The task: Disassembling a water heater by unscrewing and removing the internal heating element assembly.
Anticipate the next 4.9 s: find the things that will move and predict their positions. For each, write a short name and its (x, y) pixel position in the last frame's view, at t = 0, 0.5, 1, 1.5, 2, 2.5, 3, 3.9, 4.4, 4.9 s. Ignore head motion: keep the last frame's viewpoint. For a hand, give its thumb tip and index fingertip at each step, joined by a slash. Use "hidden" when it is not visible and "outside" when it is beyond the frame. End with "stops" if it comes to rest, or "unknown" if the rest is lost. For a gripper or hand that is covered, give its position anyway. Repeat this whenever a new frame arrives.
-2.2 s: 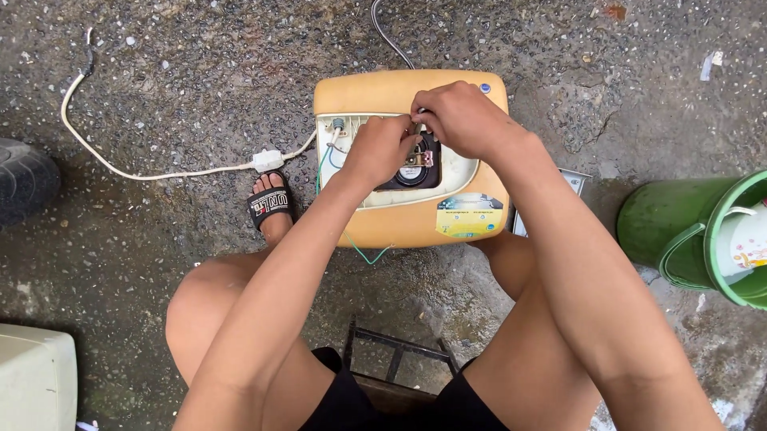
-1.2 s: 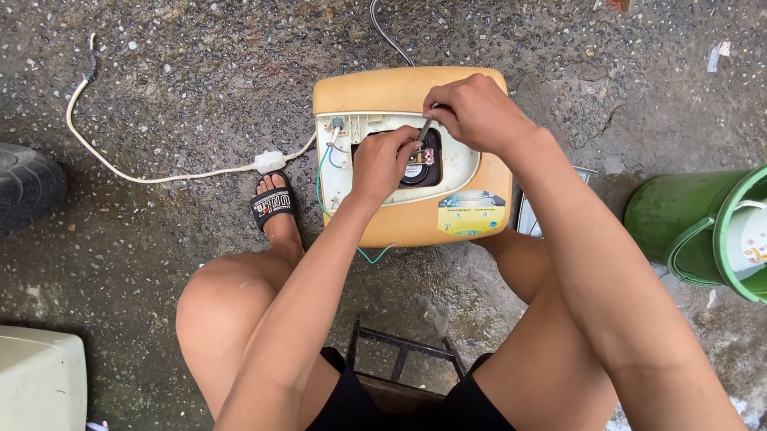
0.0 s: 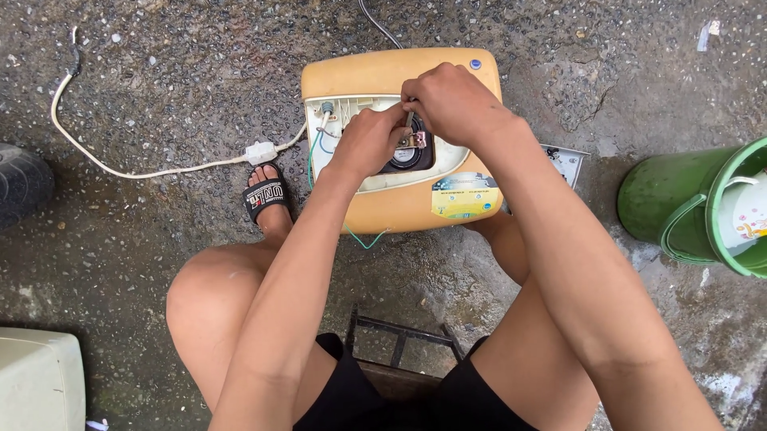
small metal wrench: (410, 117) (397, 125) (401, 129) (407, 130) (410, 126) (416, 126) (387, 121) (416, 124) (423, 135) (415, 129)
left hand: (403, 130)/(402, 119) (400, 137)/(398, 125) (400, 139)/(397, 142) (405, 140)/(406, 140) (408, 137)/(400, 142) (408, 140)/(402, 140) (392, 133)/(394, 125) (370, 161)/(371, 147) stops
right hand: (415, 104)/(413, 106) (422, 120)/(403, 122) (423, 123)/(409, 127) (417, 123)/(432, 129) (411, 118)/(423, 122) (418, 109)/(432, 115) (404, 130)/(417, 123) (411, 110)/(431, 125) (431, 124)/(437, 141) (416, 121)/(427, 120)

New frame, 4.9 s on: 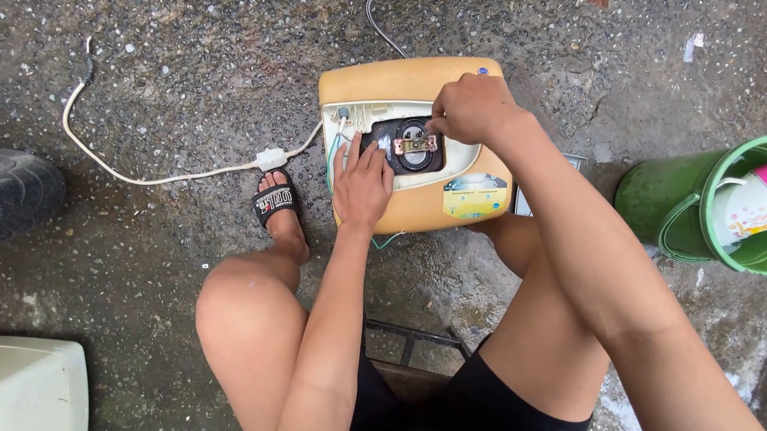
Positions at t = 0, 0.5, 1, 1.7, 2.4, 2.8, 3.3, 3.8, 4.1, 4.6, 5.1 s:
small metal wrench: (427, 133) (410, 132) (410, 131) (415, 134) (423, 129) (431, 135) (421, 133) (416, 130) (408, 133) (413, 134) (426, 128)
left hand: (385, 163)/(384, 153) (383, 161)/(383, 153) (383, 160)/(383, 154) (414, 145)/(414, 136) (408, 141)/(412, 131) (409, 140)/(416, 137) (417, 147)/(414, 134) (410, 140)/(412, 133) (412, 144)/(410, 138) (410, 142)/(409, 135) (414, 137)/(412, 137)
right hand: (428, 124)/(437, 124) (408, 130)/(425, 116) (407, 131)/(421, 114) (418, 130)/(432, 127) (420, 117)/(435, 124) (442, 122)/(444, 134) (418, 126)/(434, 113) (411, 123)/(427, 117) (404, 131)/(409, 116) (408, 128)/(420, 121) (422, 118)/(439, 125)

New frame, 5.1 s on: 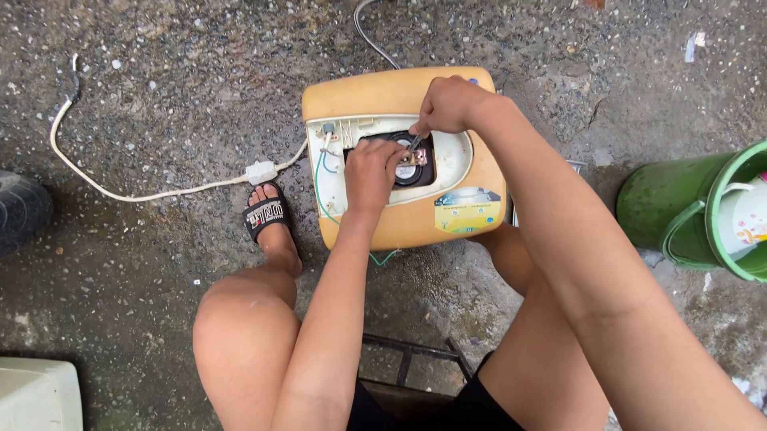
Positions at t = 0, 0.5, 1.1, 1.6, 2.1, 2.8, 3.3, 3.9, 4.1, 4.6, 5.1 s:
small metal wrench: (416, 141) (414, 144) (403, 141) (413, 141) (424, 147) (402, 150) (407, 142) (420, 141) (427, 142) (426, 140) (402, 144)
right hand: (412, 131)/(429, 138) (413, 138)/(428, 137) (404, 141)/(410, 131) (409, 129)/(440, 114) (433, 137)/(442, 144) (401, 141)/(404, 125) (402, 136)/(410, 128) (427, 129)/(438, 136) (430, 137)/(445, 145) (427, 128)/(430, 129) (402, 140)/(406, 135)

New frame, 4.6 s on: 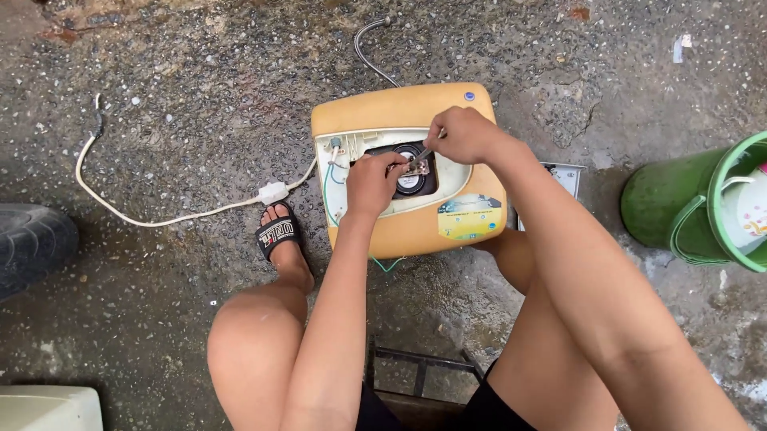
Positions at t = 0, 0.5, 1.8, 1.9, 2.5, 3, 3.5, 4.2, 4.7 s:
small metal wrench: (427, 152) (404, 158) (411, 148) (414, 148) (424, 149) (436, 161) (420, 152) (404, 153) (400, 149)
right hand: (427, 141)/(430, 142) (404, 154)/(407, 149) (406, 78)/(405, 103) (418, 75)/(416, 99) (455, 82)/(444, 102) (489, 119)/(470, 129) (449, 101)/(433, 108) (389, 96)/(382, 119) (377, 95)/(383, 138)

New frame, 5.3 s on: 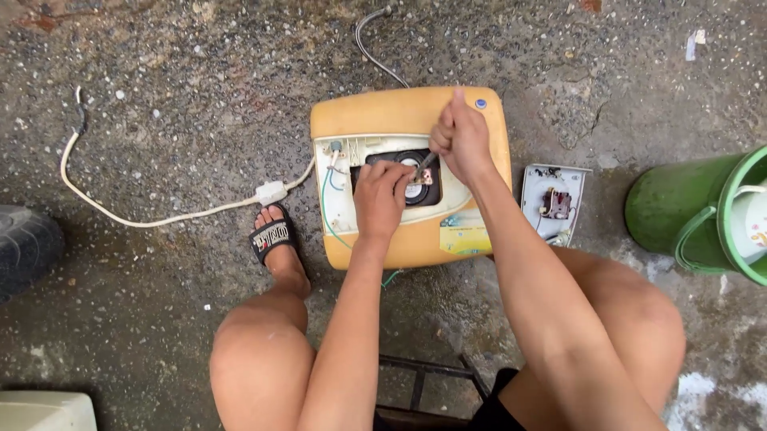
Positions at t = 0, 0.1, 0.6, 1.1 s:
small metal wrench: (428, 159) (430, 162) (406, 165) (416, 170)
right hand: (457, 89)/(449, 125) (462, 94)/(448, 127) (372, 111)/(395, 165) (413, 143)/(402, 135)

